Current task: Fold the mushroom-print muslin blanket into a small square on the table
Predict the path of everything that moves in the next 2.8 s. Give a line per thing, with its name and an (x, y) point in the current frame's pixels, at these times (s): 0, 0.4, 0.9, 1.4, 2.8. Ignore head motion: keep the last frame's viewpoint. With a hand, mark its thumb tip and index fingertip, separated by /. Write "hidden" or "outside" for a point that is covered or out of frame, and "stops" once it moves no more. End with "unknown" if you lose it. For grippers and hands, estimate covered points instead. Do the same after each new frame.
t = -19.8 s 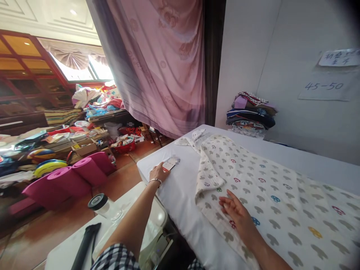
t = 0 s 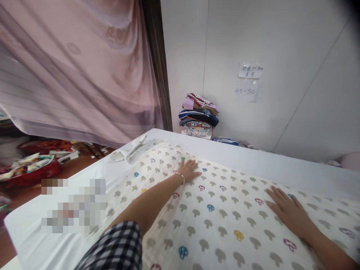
mushroom-print muslin blanket: (225, 221) (226, 222) (225, 222) (225, 222) (223, 214)
left hand: (201, 173)/(198, 165) (192, 157)/(194, 159) (193, 155)/(195, 155) (196, 154)/(193, 153) (179, 154)/(175, 149)
right hand: (269, 205)/(266, 191) (270, 205)/(267, 191) (269, 204)/(267, 192) (270, 204)/(266, 192) (273, 211)/(266, 198)

